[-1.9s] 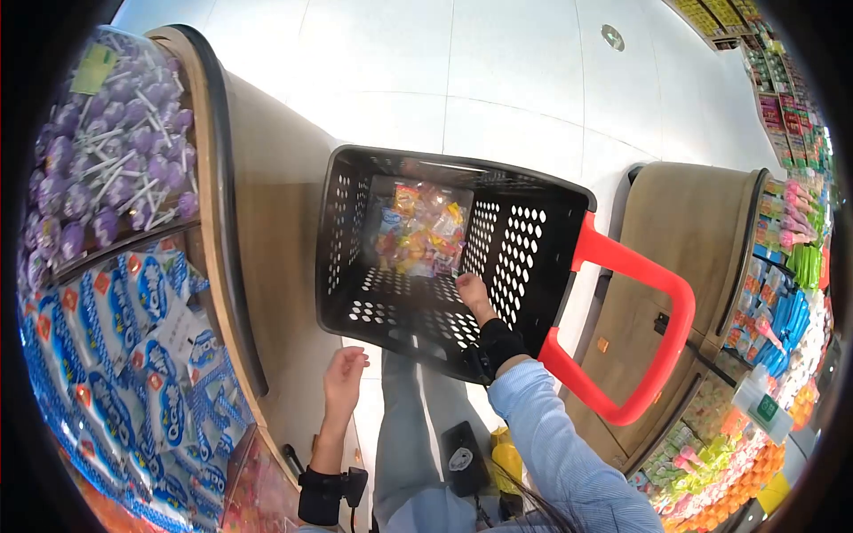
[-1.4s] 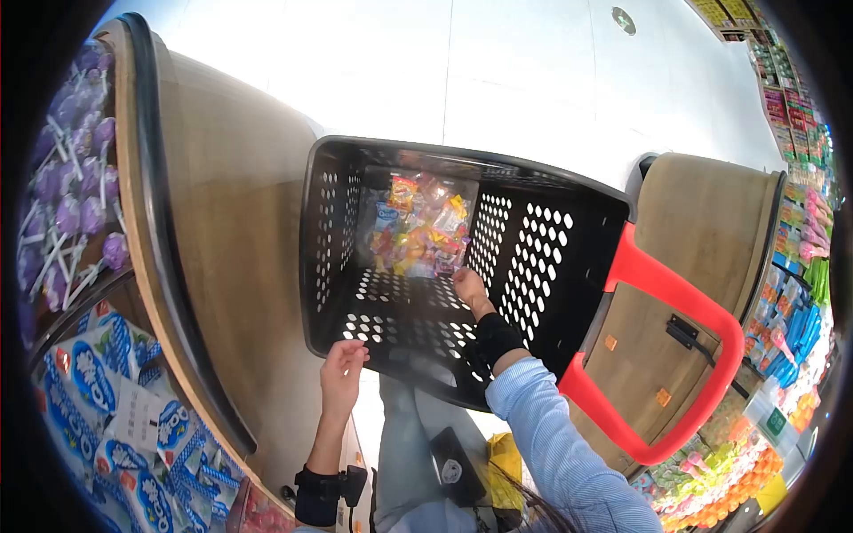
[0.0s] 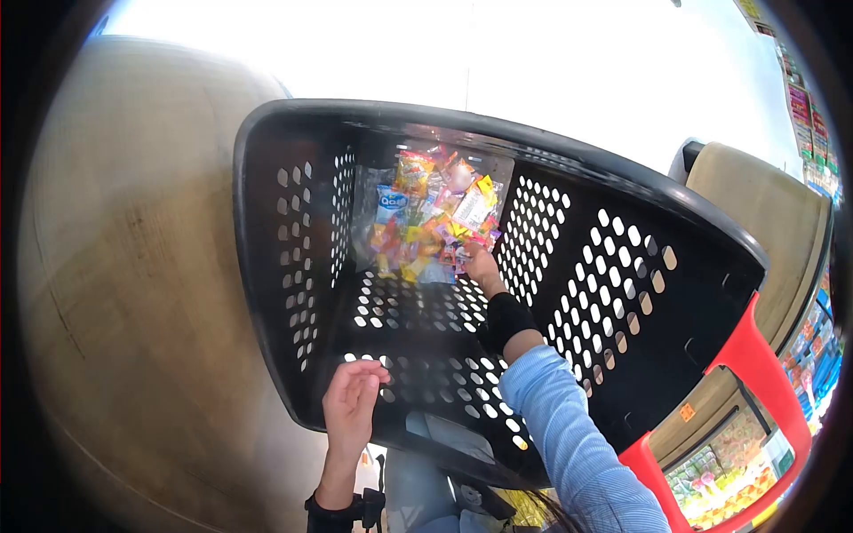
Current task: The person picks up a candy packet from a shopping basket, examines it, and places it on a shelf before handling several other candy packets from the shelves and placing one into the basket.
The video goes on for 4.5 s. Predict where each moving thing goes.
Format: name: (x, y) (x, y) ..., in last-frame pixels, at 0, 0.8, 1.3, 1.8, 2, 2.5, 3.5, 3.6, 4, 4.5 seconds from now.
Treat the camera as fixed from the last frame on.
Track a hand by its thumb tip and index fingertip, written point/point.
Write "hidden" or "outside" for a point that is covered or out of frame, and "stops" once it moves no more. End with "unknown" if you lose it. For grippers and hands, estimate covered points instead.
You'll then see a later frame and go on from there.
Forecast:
blue and white QQ candy packet: (437, 272) (437, 272) (423, 272) (418, 270) (429, 270) (445, 340) hidden hidden hidden hidden
left hand: (376, 377)/(378, 365) (372, 364)/(373, 354) (366, 365)/(368, 354) (376, 382)/(378, 371) (384, 414)/(386, 401) outside unknown
right hand: (465, 260)/(465, 246) (432, 277)/(437, 243) (426, 286)/(420, 261) (434, 275)/(419, 258) (443, 281)/(435, 256) (449, 366)/(443, 332) unknown

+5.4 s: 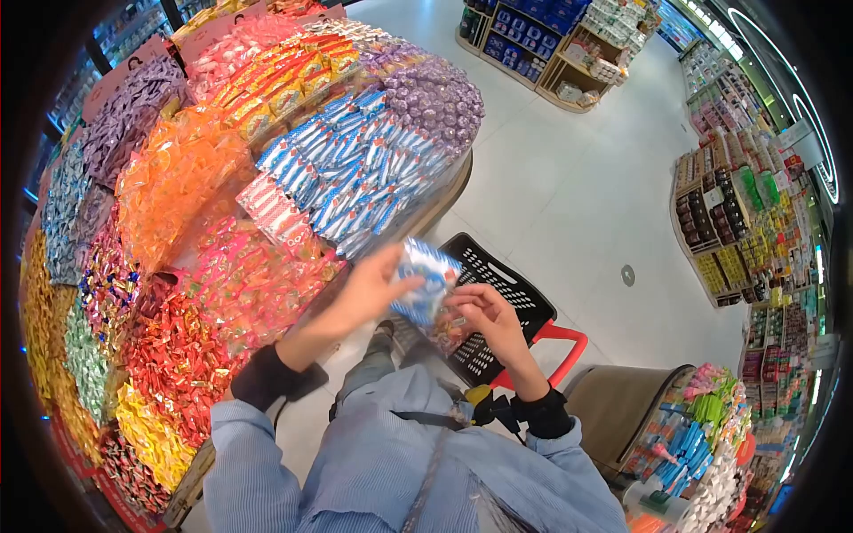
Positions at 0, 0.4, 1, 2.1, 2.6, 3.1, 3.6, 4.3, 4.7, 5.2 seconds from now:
blue and white QQ candy packet: (424, 282) (360, 115) (371, 106) (362, 118) stops
left hand: (422, 282)/(421, 261) (364, 110)/(352, 94) (373, 111)/(369, 88) (485, 237)/(480, 219) (447, 283)/(443, 272) (433, 303)/(428, 292) (426, 302)/(421, 292) (418, 295)/(415, 289) (420, 292)/(419, 287) (421, 287)/(420, 283)
right hand: (466, 306)/(459, 293) (451, 277)/(446, 270) (449, 291)/(448, 287) (508, 322)/(505, 319) (502, 309)/(502, 307) (470, 317)/(469, 316) (457, 338)/(457, 339) (447, 334)/(446, 333) (441, 331)/(439, 329) (425, 331)/(425, 323)

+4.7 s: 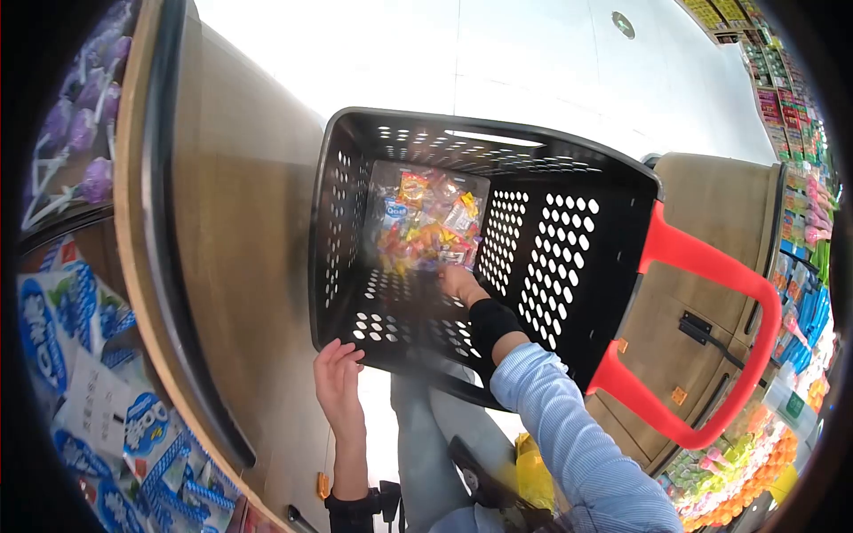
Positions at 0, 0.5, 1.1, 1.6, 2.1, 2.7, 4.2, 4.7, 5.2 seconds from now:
small yellow candy packet: hidden (403, 265) (404, 263) (425, 284) hidden hidden hidden outside outside
left hand: (350, 361)/(339, 340) (345, 326)/(337, 309) (353, 329)/(346, 310) (363, 450)/(344, 417) unknown
right hand: (441, 279)/(437, 273) (417, 272)/(409, 258) (416, 282)/(416, 277) (428, 277)/(431, 270) unknown

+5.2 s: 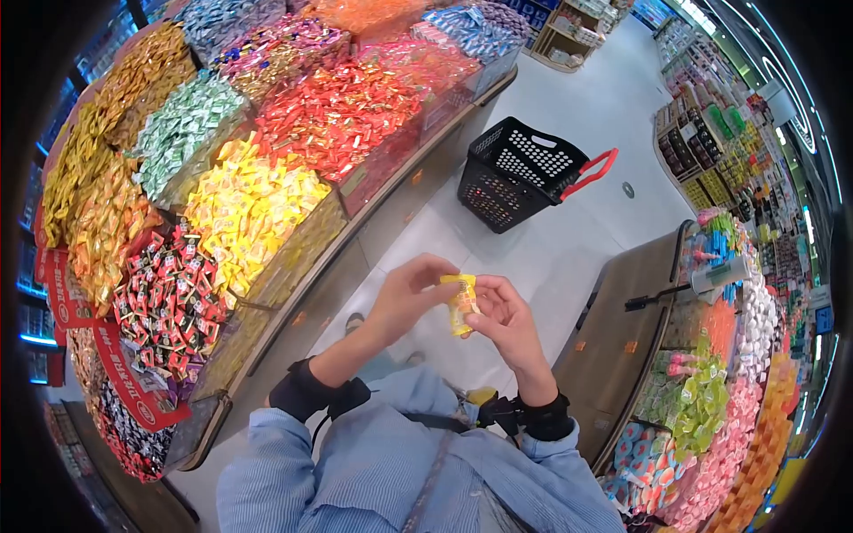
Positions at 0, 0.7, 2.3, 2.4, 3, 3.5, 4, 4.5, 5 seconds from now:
small yellow candy packet: (461, 304) (216, 198) (194, 148) (194, 148) (194, 148) hidden hidden hidden hidden
left hand: (453, 288)/(454, 275) (225, 195)/(229, 187) (225, 138)/(228, 131) (214, 131)/(216, 124) (205, 127)/(206, 120) (326, 136)/(330, 129) (448, 206)/(448, 201) (481, 131)/(481, 130) (511, 105)/(511, 105)
right hand: (470, 318)/(470, 284) (263, 231)/(265, 211) unknown

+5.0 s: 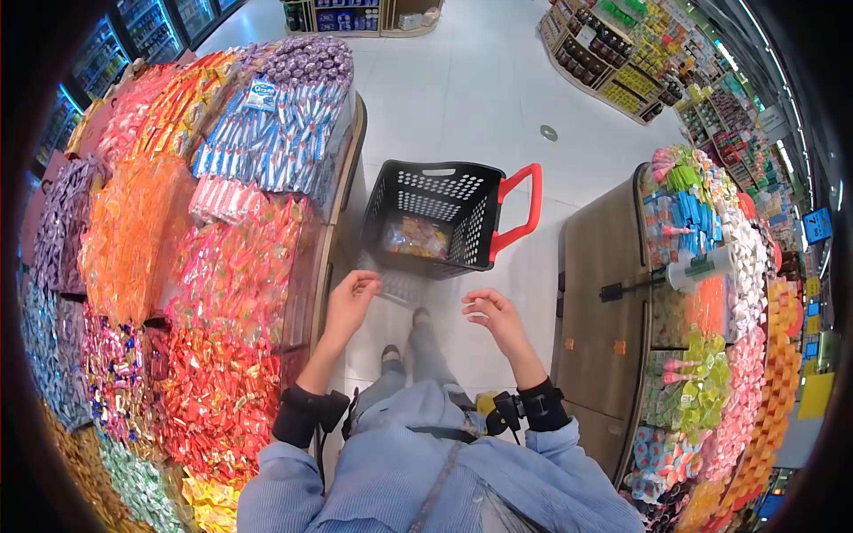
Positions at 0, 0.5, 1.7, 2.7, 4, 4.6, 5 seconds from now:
small purple wrapped candy: hidden hidden hidden hidden hidden (415, 258) (424, 230)
left hand: (374, 285)/(375, 278) (396, 208)/(395, 206) (393, 213)/(394, 214) (396, 223)/(397, 224) (393, 222)/(394, 221) (393, 219)/(394, 218) (409, 199)/(410, 199)
right hand: (479, 300)/(471, 296) (480, 197)/(474, 197) (418, 228)/(416, 230) (434, 251)/(435, 252) (420, 253)/(421, 248) (413, 262)/(416, 259) (421, 230)/(421, 227)

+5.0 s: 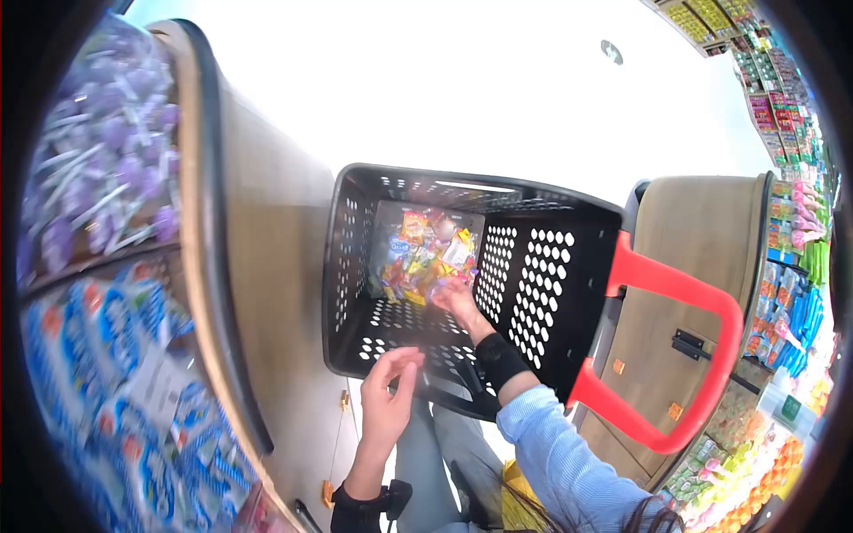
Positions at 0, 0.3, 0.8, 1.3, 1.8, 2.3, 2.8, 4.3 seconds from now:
small purple wrapped candy: (444, 289) (435, 350) hidden hidden hidden hidden hidden hidden
left hand: (411, 365)/(414, 353) (425, 479)/(418, 460) unknown
right hand: (437, 290)/(437, 282) (442, 354)/(437, 332) unknown

